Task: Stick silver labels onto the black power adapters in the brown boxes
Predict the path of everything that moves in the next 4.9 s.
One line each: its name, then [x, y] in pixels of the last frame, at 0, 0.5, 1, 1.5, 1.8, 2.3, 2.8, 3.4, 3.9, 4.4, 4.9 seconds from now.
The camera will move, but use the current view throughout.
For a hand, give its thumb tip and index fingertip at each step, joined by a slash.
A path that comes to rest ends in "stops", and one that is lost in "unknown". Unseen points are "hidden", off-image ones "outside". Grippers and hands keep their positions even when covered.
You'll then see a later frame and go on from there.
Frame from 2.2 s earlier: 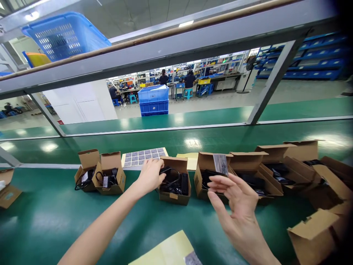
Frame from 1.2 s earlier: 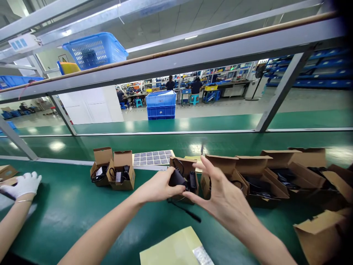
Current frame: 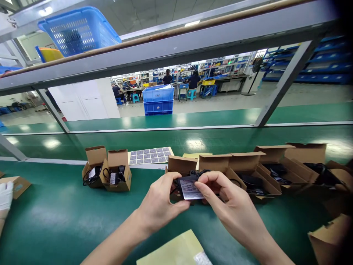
brown cardboard box: [182, 173] [182, 173] [182, 173] [182, 173] [181, 177] [120, 172] [97, 173] stops
brown cardboard box: [216, 173] [216, 173] [216, 173] [216, 173] [216, 173] [216, 173] [216, 173] [216, 173] [216, 173] [223, 180] [175, 189]
black power adapter: [189, 187] [189, 188] [190, 187] [192, 185] [187, 180] [115, 173] [88, 175] stops
black power adapter: [218, 183] [218, 183] [218, 183] [218, 183] [218, 183] [218, 183] [218, 183] [218, 183] [218, 183] [218, 183] [172, 191]
silver label: [191, 189] [191, 189] [191, 187] [192, 185] [186, 180] [115, 173] [88, 175] stops
silver label: [202, 259] [202, 259] [202, 259] [202, 259] [202, 259] [202, 259] [202, 259] outside outside [299, 235] [182, 165]
yellow label backing sheet: [172, 252] [172, 252] [172, 252] [172, 252] [172, 252] [172, 252] outside outside outside [187, 256] [187, 256]
left hand: [183, 200]/[183, 180] [186, 199]/[184, 180] [187, 196]/[186, 181] [190, 194]/[188, 178] [186, 193]/[181, 181] [113, 178]/[115, 172] [183, 236]/[177, 221] outside [215, 259]/[208, 260] [218, 187]/[211, 176] [166, 181]/[168, 181]
right hand: [197, 182]/[199, 187] [196, 181]/[198, 187] [190, 184]/[196, 172] [187, 185]/[194, 187] [197, 186]/[202, 172] [201, 219]/[196, 214] outside outside outside outside/[313, 256] [186, 192]/[184, 172]

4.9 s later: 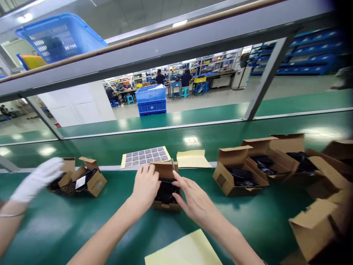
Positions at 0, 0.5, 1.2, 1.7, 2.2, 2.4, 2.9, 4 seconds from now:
brown cardboard box: [167, 189] [160, 189] [153, 192] stops
black power adapter: [167, 191] [160, 183] [159, 172] [161, 188] [163, 196] [162, 195] [168, 205] [167, 206]
silver label: [173, 165] [186, 159] [159, 156] [181, 167] [181, 199] [178, 193] [165, 207] [165, 206]
left hand: [159, 182]/[161, 181] [154, 169]/[152, 173] [167, 174]/[164, 175] [154, 199]/[158, 182] [162, 207]/[155, 181] [162, 206]/[155, 180] [166, 217]/[158, 188] [166, 216]/[159, 192]
right hand: [178, 191]/[174, 171] [182, 186]/[187, 165] [161, 185]/[166, 157] [187, 178]/[187, 175] [197, 197]/[197, 198] [195, 192]/[198, 196] [176, 196]/[178, 199] [173, 200]/[175, 197]

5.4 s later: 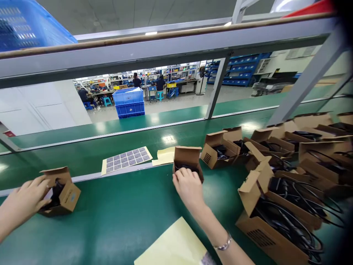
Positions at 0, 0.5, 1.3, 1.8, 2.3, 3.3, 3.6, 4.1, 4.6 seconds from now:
brown cardboard box: [60, 194] [48, 198] [48, 198] hidden hidden hidden hidden hidden hidden
brown cardboard box: [188, 165] [152, 187] stops
black power adapter: [51, 194] [40, 199] [40, 199] hidden hidden hidden hidden hidden hidden
black power adapter: [186, 168] [150, 187] [150, 187] [150, 187] [150, 187] [154, 181] [144, 170] [142, 174] [142, 173]
silver label: [48, 194] [35, 200] hidden hidden hidden hidden hidden hidden hidden
silver label: [207, 260] [207, 260] outside hidden hidden [166, 155] [169, 154] [143, 144] [140, 140]
yellow label backing sheet: [175, 247] outside outside outside [198, 255] [176, 241] stops
left hand: [61, 189]/[60, 185] outside/[203, 233] [201, 253]/[195, 255] [199, 251]/[197, 261] [192, 230]/[183, 223] [155, 187]/[153, 185] [142, 172]/[143, 171] [140, 175]/[142, 170] [142, 181]/[141, 174]
right hand: [176, 173]/[176, 178] [214, 244]/[215, 250] [210, 254]/outside unknown

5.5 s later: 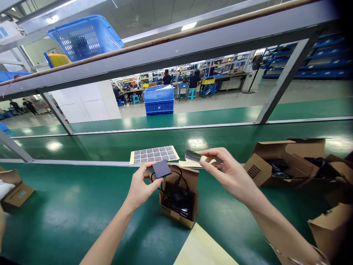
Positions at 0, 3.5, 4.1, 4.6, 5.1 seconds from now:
silver label: hidden [194, 253] outside outside [272, 254]
yellow label backing sheet: [201, 249] outside outside outside [222, 262]
left hand: [162, 179]/[158, 165] [210, 249]/[207, 260] outside [217, 264]/outside [205, 237]/[196, 242]
right hand: [202, 162]/[199, 155] outside/[210, 256] outside outside/[215, 263] [295, 239]/[294, 221]

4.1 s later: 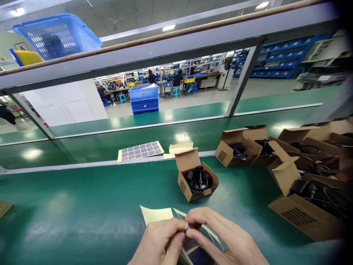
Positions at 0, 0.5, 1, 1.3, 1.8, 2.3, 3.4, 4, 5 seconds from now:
brown cardboard box: [196, 177] [196, 177] [196, 177] [200, 178] [198, 168] [198, 168] [198, 168] [198, 168] [144, 163]
black power adapter: [197, 180] [197, 180] [197, 180] [200, 177] [188, 145] [194, 144] [199, 170] [205, 167] [148, 165]
silver label: [190, 241] [188, 238] [228, 208] [216, 144] [229, 135] [198, 114] [202, 163] [207, 163] [148, 165]
yellow label backing sheet: [179, 234] [179, 231] [192, 225] [183, 202] stops
left hand: [185, 233]/[192, 240] [187, 227]/[190, 237] [183, 213]/[176, 219] [195, 180]/[193, 178] [183, 147]/[185, 146] [183, 145]/[185, 148] [196, 183]/[195, 163] [199, 179]/[200, 159] [143, 170]/[147, 166]
right hand: [192, 227]/[188, 227] [195, 230]/[185, 227] [239, 198]/[237, 185] [213, 169]/[218, 151] [217, 161]/[226, 143] [201, 146]/[200, 123] [206, 160]/[207, 168] [200, 164]/[199, 160] [219, 150]/[223, 152]

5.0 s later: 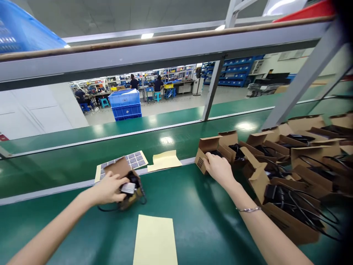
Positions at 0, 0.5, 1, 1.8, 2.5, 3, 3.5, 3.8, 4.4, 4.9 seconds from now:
brown cardboard box: [125, 184] [51, 201] [51, 201] hidden hidden hidden hidden hidden hidden hidden
brown cardboard box: [213, 155] [153, 176] stops
black power adapter: [129, 188] [46, 208] [46, 208] hidden hidden hidden hidden hidden hidden hidden
black power adapter: [216, 155] [153, 178] [153, 178] [153, 178] [153, 178] [153, 178] [153, 178] [153, 171] [152, 167] [148, 171]
silver label: [128, 188] [44, 206] hidden hidden hidden hidden hidden hidden hidden hidden
silver label: hidden hidden [132, 246] outside outside outside [204, 189] [184, 171] [161, 148] [149, 144]
yellow label backing sheet: [155, 241] [150, 255] [147, 259] outside outside outside [186, 236] stops
left hand: [123, 195]/[128, 187] [79, 239]/[89, 210] outside/[150, 264] outside/[136, 243] [159, 249]/[154, 250] [167, 239]/[160, 244] [168, 203]/[164, 201] [150, 168]/[148, 169] [149, 167]/[149, 170] [147, 178]/[149, 165]
right hand: [200, 160]/[204, 161] [155, 238]/[143, 223] [163, 244]/[168, 260] outside [175, 264]/[162, 262] [184, 259]/[170, 255] [207, 189]/[209, 184] [188, 170]/[187, 166] [154, 172]/[160, 151] [154, 173]/[152, 145]

